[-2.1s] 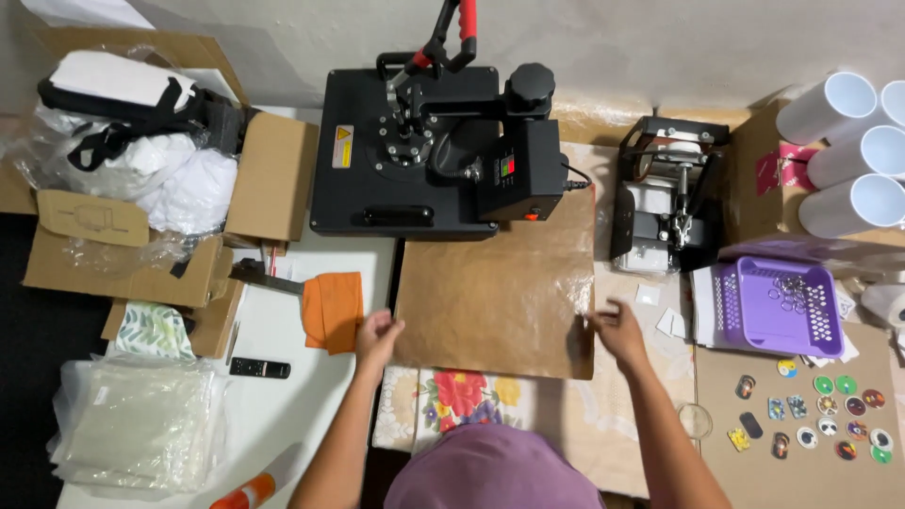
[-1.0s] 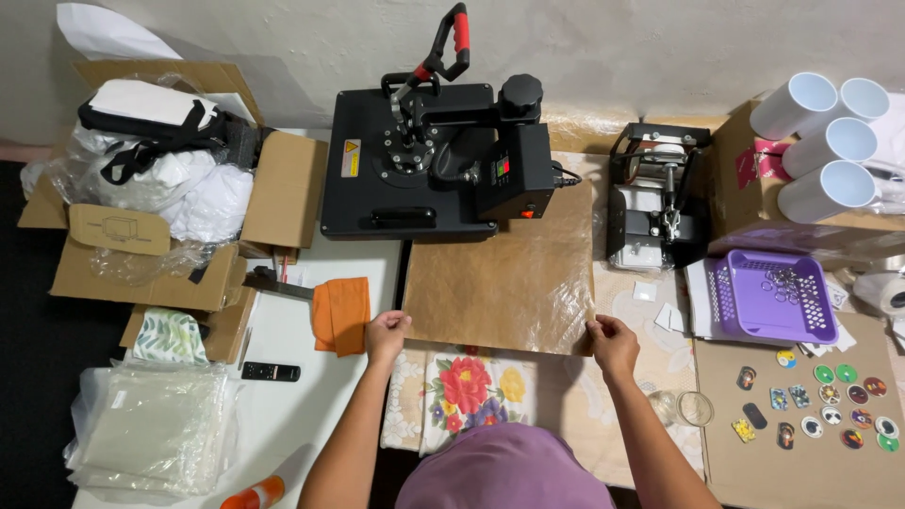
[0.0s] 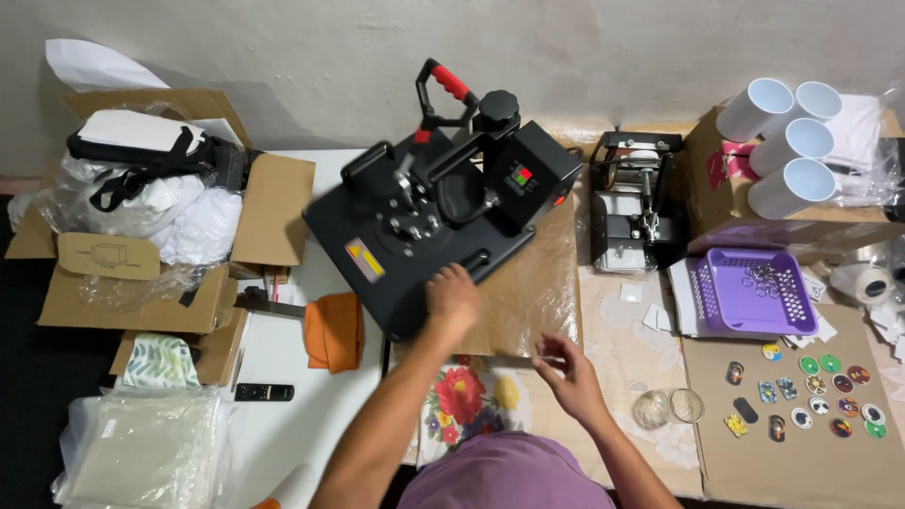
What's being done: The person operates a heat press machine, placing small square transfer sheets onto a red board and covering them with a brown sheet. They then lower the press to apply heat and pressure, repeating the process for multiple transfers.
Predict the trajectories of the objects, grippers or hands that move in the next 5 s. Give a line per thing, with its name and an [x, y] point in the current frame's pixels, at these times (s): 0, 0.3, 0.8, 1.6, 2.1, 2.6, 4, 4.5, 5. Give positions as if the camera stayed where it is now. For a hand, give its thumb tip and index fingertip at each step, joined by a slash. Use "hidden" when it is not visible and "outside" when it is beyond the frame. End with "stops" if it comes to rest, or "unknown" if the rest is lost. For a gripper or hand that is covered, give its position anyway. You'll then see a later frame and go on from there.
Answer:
black swing-away heat press with red lever: [424, 222] [472, 246] [491, 249] [494, 249] stops
left hand: [467, 283]/[451, 265] [486, 285]/[479, 261] [408, 269]/[394, 259] [414, 279]/[398, 264] [415, 281]/[397, 263] [495, 180]/[472, 133] [554, 122]/[515, 113] stops
right hand: [535, 361]/[542, 335] [540, 307]/[563, 274] [570, 279]/[589, 252] [566, 208]/[567, 162] [566, 206]/[565, 164] [570, 254]/[593, 231] stops

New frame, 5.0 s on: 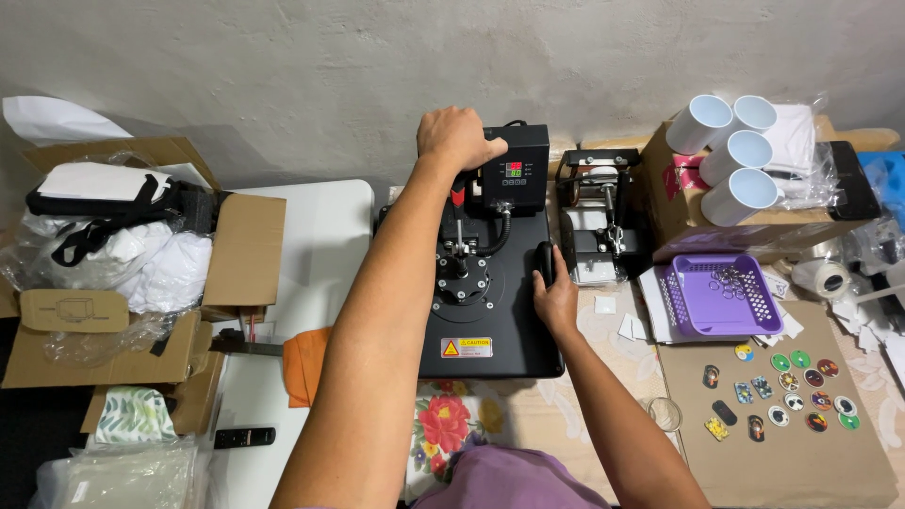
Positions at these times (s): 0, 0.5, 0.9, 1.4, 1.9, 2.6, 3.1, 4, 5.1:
left hand: [504, 147]/[470, 143] [504, 148]/[470, 144] [503, 147]/[470, 145] [503, 147]/[469, 145] [503, 147]/[470, 144] [502, 147]/[470, 146] [501, 146]/[469, 145] [509, 184]/[472, 177] [496, 362]/[483, 369]

